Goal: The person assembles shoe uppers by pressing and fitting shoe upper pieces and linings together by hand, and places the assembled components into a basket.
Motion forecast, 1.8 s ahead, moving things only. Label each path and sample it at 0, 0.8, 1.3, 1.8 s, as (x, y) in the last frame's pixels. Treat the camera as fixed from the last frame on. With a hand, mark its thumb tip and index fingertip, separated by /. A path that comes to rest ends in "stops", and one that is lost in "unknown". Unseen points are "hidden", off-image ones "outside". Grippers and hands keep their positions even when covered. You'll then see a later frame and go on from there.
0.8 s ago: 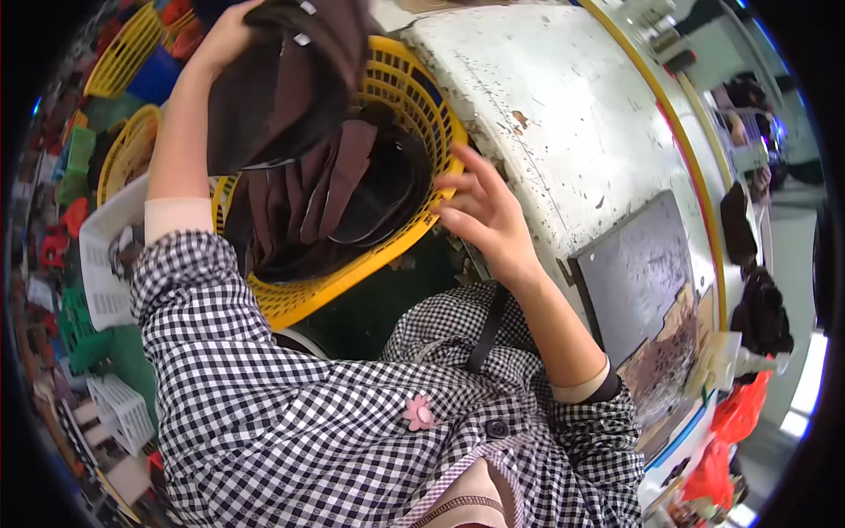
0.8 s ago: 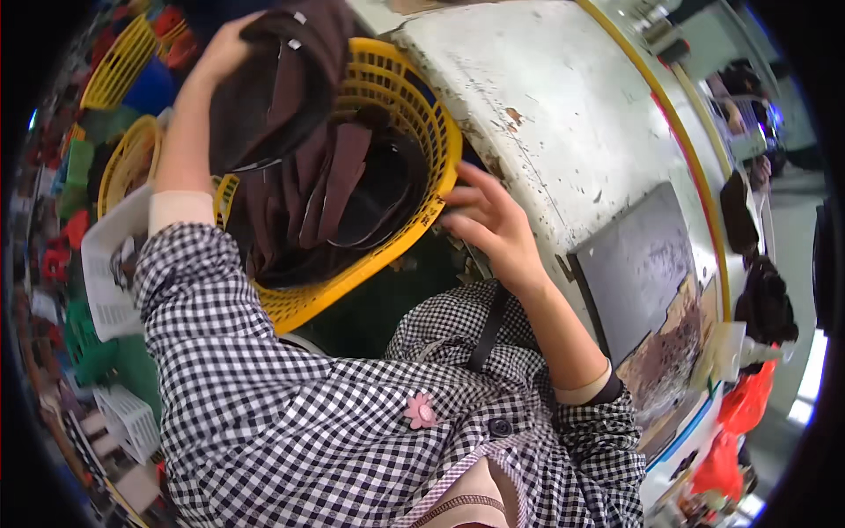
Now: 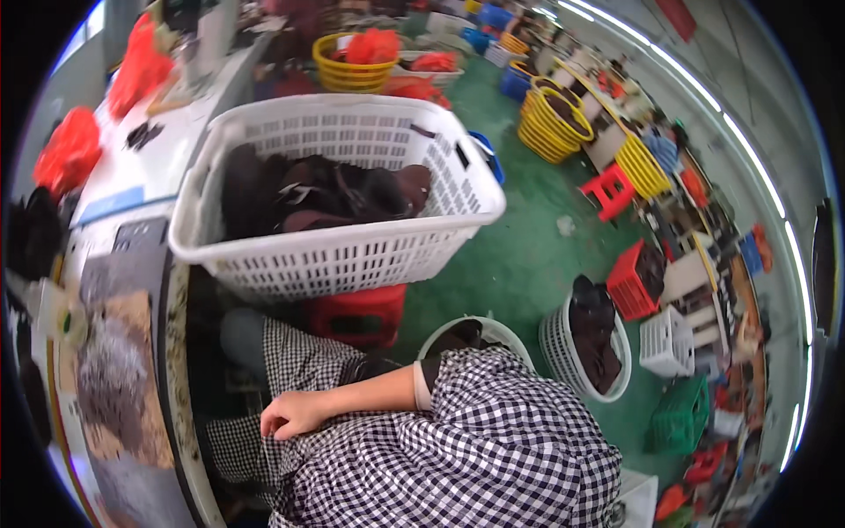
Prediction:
large white rectangular basket of shoe uppers: (337, 191) (302, 199) (313, 220) (301, 224)
left hand: (127, 498)/(102, 479) (198, 317)/(188, 286) (216, 310)/(214, 297) (216, 324)/(213, 304)
right hand: (281, 438)/(267, 432) (346, 258)/(343, 243) (399, 236)/(404, 243) (398, 239)/(401, 245)

